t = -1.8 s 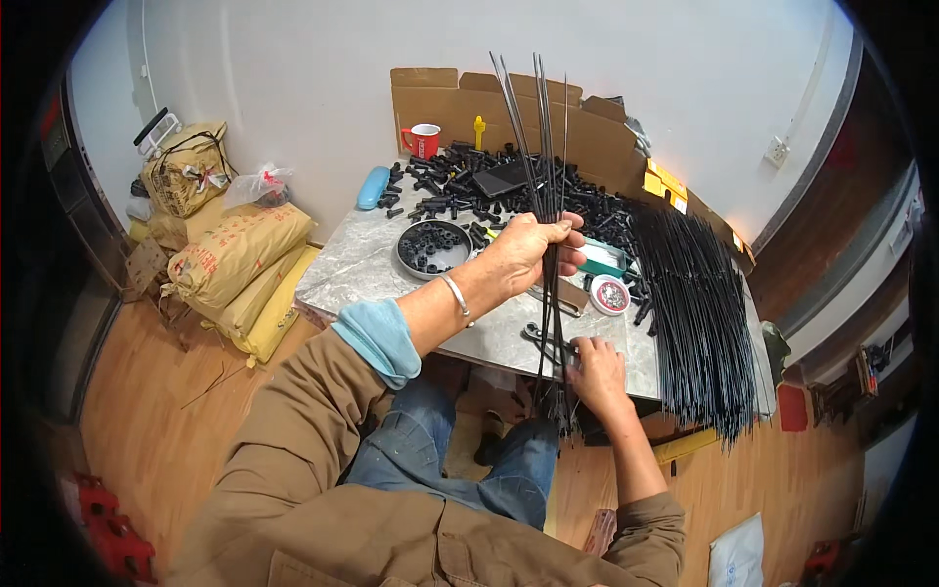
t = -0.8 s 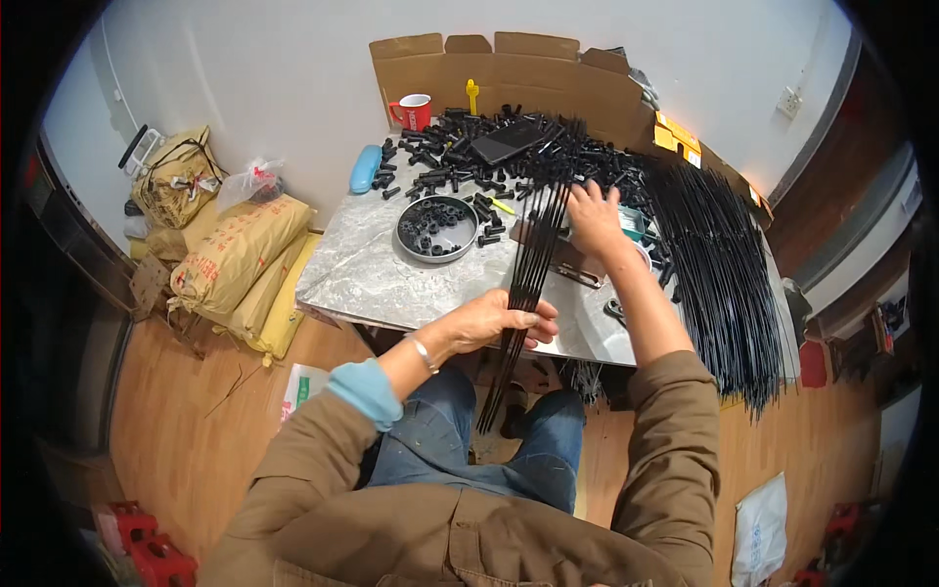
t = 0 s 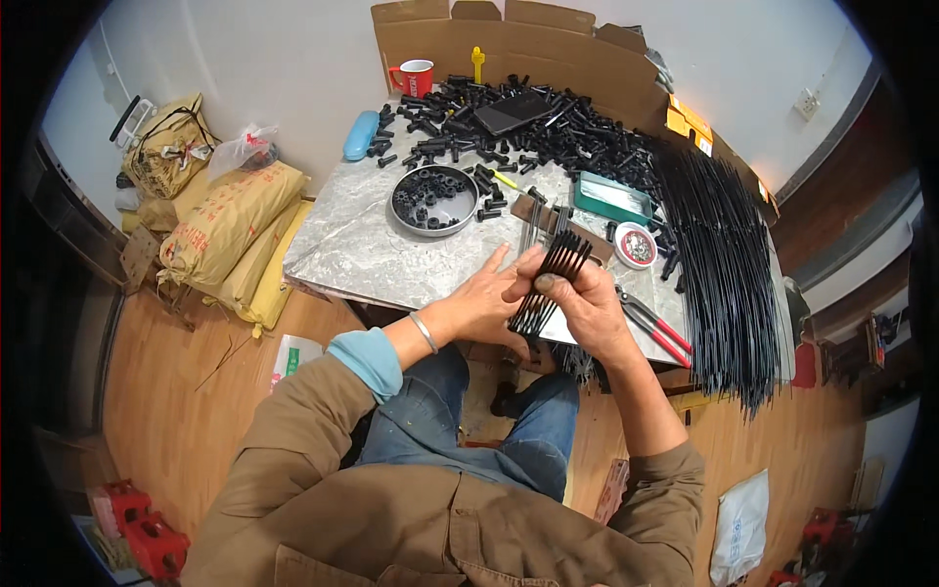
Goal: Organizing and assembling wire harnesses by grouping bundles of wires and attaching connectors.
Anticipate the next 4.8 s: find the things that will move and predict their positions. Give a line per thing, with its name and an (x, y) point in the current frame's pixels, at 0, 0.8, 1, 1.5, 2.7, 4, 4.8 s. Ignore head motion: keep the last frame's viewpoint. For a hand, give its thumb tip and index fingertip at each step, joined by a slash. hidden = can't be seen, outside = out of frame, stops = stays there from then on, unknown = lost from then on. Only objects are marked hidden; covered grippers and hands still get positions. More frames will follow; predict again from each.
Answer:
bundle of black rods: (546, 286) (561, 267) (557, 268) (553, 266) (555, 276) (559, 294) (557, 295)
thin metal wire: hidden hidden hidden (609, 190) (615, 248) (608, 250) (593, 249)
left hand: (519, 353)/(552, 284) (584, 267)/(594, 263) (583, 265)/(595, 264) (577, 261)/(590, 262) (585, 263)/(596, 265) (588, 302)/(604, 267) (584, 309)/(598, 278)
right hand: (539, 278)/(524, 270) (614, 198)/(616, 195) (615, 197)/(617, 196) (626, 183)/(630, 186) (639, 257)/(640, 250) (626, 257)/(626, 260) (608, 248)/(608, 249)

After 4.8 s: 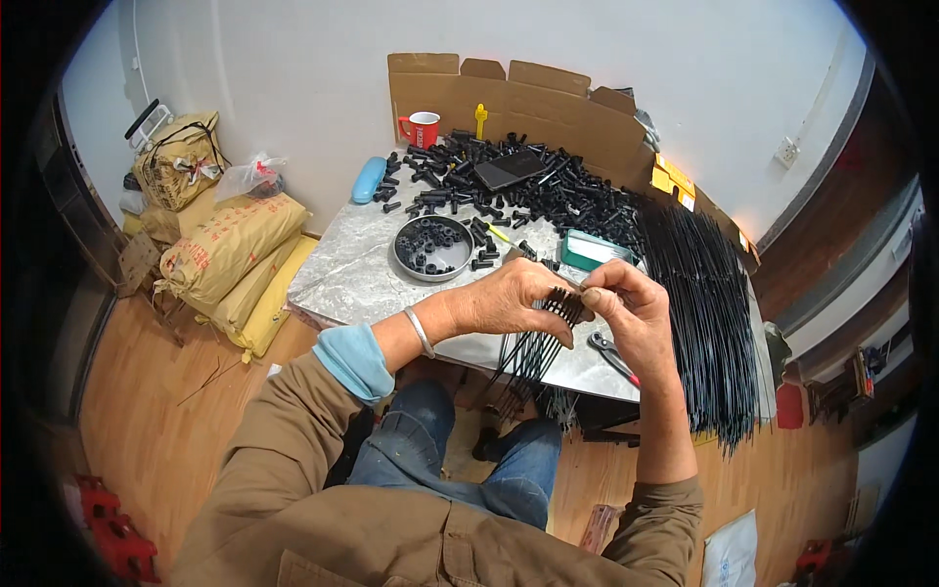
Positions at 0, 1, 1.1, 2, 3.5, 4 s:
bundle of black rods: (540, 335) (547, 344) (546, 344) (534, 359) stops
thin metal wire: hidden hidden (634, 291) (583, 294) (584, 281) (580, 278)
left hand: (564, 347)/(577, 320) (532, 386)/(544, 327) (535, 386)/(545, 322) (516, 390)/(536, 325) stops
right hand: (585, 293)/(586, 294) (650, 247)/(643, 243) (639, 252)/(634, 249) (571, 275)/(569, 272) stops

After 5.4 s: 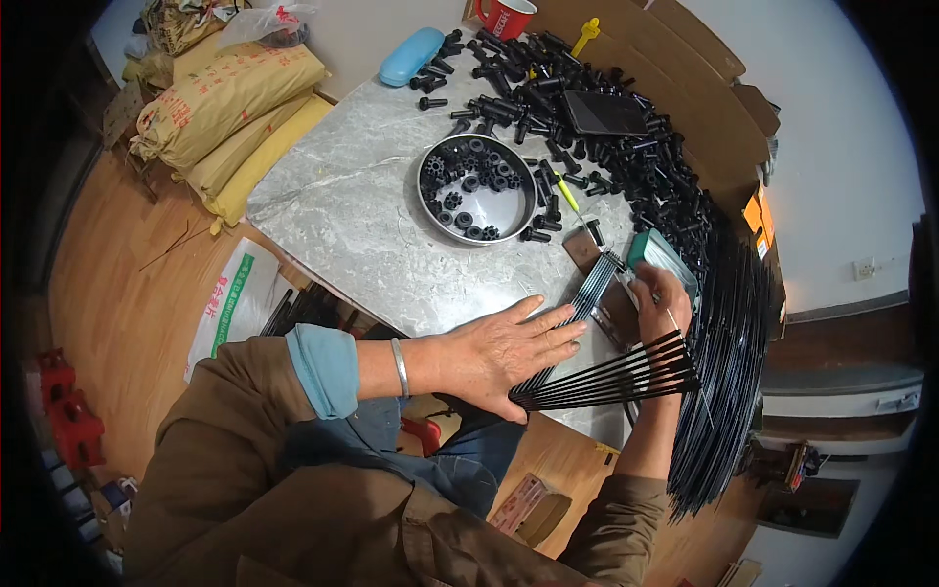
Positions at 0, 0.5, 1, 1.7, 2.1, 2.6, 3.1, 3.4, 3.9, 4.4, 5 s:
bundle of black rods: (558, 382) (558, 376) (558, 370) (541, 371) (542, 366) (543, 364) (544, 363) (550, 361) (562, 290) (469, 464) (588, 416)
thin metal wire: hidden hidden (625, 417) (575, 435) (570, 429) (570, 424) (576, 426) (585, 416) hidden hidden hidden
thin metal wire: (646, 289) (625, 279) (621, 286) (618, 282) (617, 284) (617, 281) (616, 279) (618, 280) (555, 399) (488, 498) hidden
thin metal wire: hidden hidden (648, 258) (621, 286) (617, 283) (614, 277) (610, 270) (624, 277) (564, 400) (497, 501) hidden
left hand: (525, 416)/(576, 347) (524, 417)/(573, 346) (507, 426)/(568, 364) (500, 428)/(571, 365) (502, 428)/(565, 365) (501, 426)/(568, 363) (499, 428)/(569, 363) (505, 426)/(572, 362) (680, 334)/(708, 304) (453, 471)/(466, 437) (562, 445)/(544, 443)
right hand: (641, 281)/(644, 268) (629, 272)/(628, 268) (660, 261)/(661, 262) (648, 313)/(644, 306) (644, 310)/(638, 301) (639, 295)/(633, 288) (631, 288)/(627, 281) (637, 292)/(646, 270) (548, 409)/(533, 378) (462, 483)/(460, 479) (405, 501)/(416, 467)

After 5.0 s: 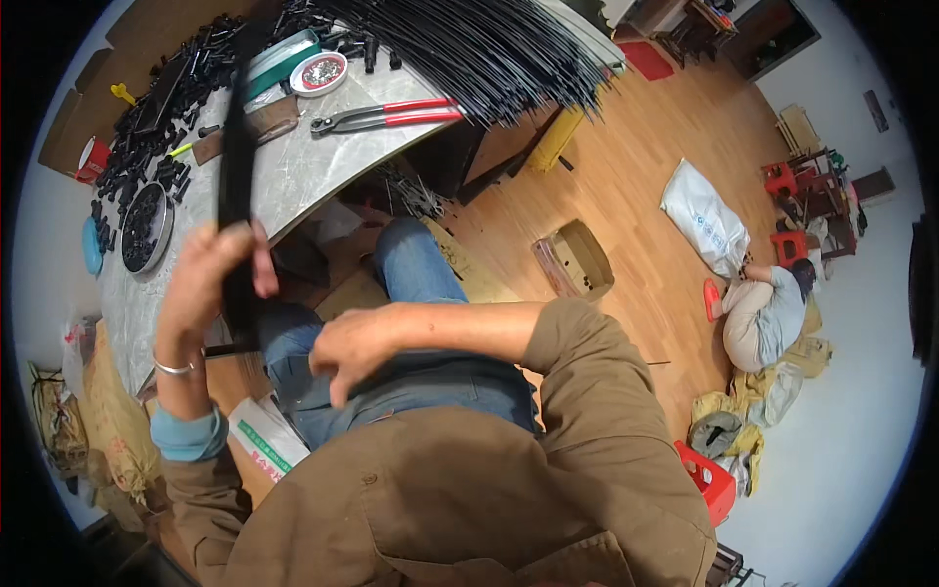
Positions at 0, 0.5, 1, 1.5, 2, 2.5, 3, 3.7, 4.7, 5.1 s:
bundle of black rods: (235, 205) (272, 329) (296, 322) (303, 381) (347, 357) (348, 338) (337, 334) (332, 307) (340, 303) (331, 309)
thin metal wire: hidden hidden hidden (301, 264) (305, 265) (312, 259) (320, 247) (315, 246) (322, 246) (304, 258)
thin metal wire: hidden hidden hidden (292, 259) (294, 259) (309, 249) (318, 236) (311, 237) (319, 237) (301, 248)
left hand: (255, 237)/(265, 251) (262, 305)/(274, 304) (291, 282)/(307, 287) (301, 261)/(336, 265) (304, 267)/(322, 243) (306, 260)/(334, 257) (280, 256)/(293, 231) (129, 180)/(129, 178) (197, 128)/(195, 127) (208, 146)/(205, 144)
right hand: (341, 401)/(329, 370) (364, 390)/(367, 372) (390, 350)/(380, 344) (312, 237)/(209, 283) (336, 231)/(344, 230) (359, 223)/(351, 218) (309, 292)/(303, 292) (302, 275)/(306, 282) (312, 273)/(308, 281) (304, 276)/(305, 281)

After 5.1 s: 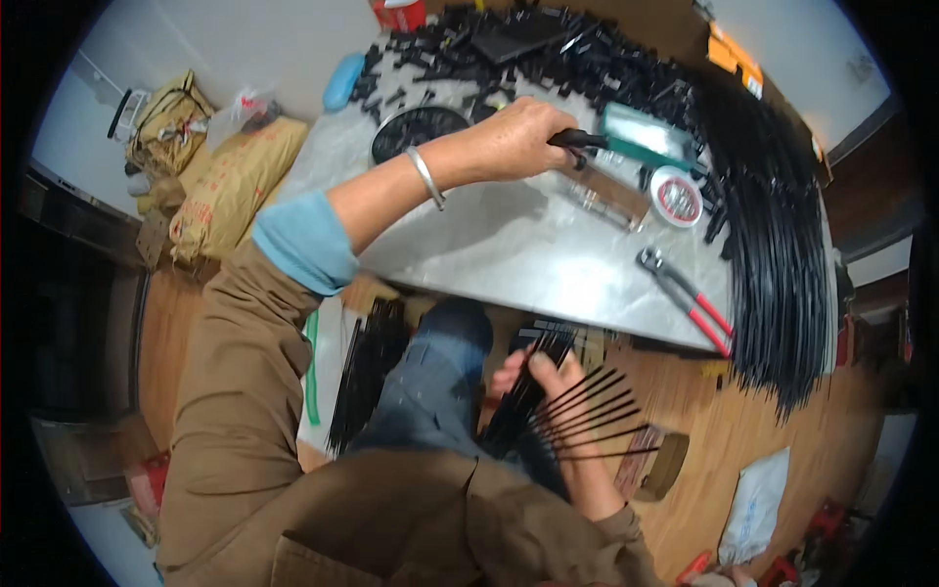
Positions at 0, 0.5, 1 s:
bundle of black rods: (525, 396) (482, 430) (484, 437)
thin metal wire: (549, 346) (528, 355) (532, 365)
thin metal wire: (555, 337) (535, 345) (545, 354)
black plastic tube connector: (581, 139) (458, 316) (468, 303)
left hand: (563, 164)/(558, 154) (478, 335)/(492, 333) (494, 319)/(509, 312)
right hand: (533, 354)/(526, 352) (499, 371)/(490, 364) (503, 377)/(496, 366)

